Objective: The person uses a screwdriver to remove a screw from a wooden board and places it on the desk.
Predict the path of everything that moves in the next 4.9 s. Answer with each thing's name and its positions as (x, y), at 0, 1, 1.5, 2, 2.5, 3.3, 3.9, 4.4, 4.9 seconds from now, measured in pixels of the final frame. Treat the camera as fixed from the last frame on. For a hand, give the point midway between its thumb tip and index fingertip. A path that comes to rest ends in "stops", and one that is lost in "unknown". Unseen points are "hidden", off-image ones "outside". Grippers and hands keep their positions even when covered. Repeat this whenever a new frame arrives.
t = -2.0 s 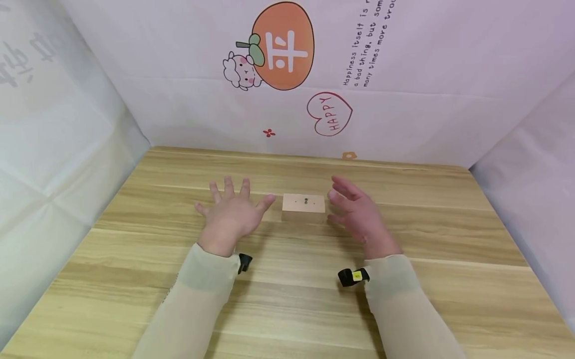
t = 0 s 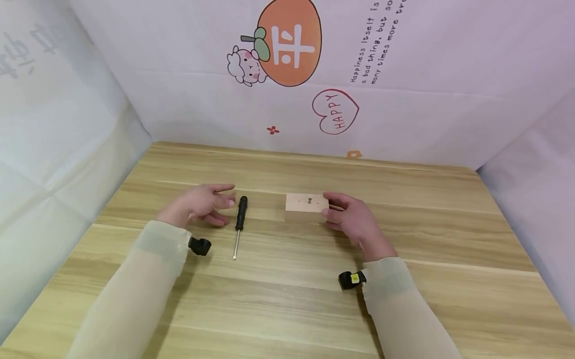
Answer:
black-handled screwdriver: (240, 225) (242, 227) (245, 225) (246, 215) (250, 203) (264, 175) (287, 174) (297, 176) (300, 178)
left hand: (239, 194) (260, 207) (260, 202) (255, 189) (253, 175) (262, 146) (289, 148) (302, 152) (308, 154)
right hand: (328, 202) (328, 202) (328, 202) (328, 202) (328, 204) (323, 211) stops

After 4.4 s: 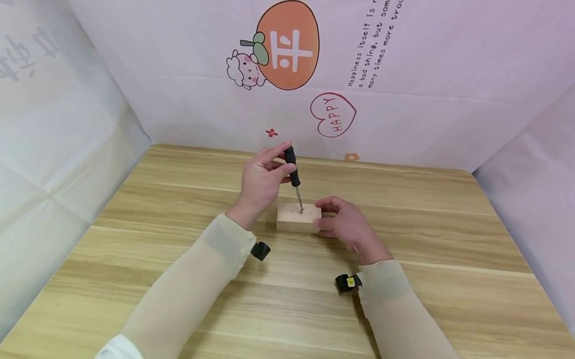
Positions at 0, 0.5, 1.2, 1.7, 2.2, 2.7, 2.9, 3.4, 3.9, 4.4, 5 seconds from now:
black-handled screwdriver: (295, 177) (298, 179) (302, 182) (303, 184) (305, 185) (305, 185) (305, 185) (305, 187) stops
left hand: (300, 153) (306, 155) (312, 161) (314, 164) (318, 166) (318, 165) (318, 165) (320, 167) (320, 167) (322, 167) (322, 172)

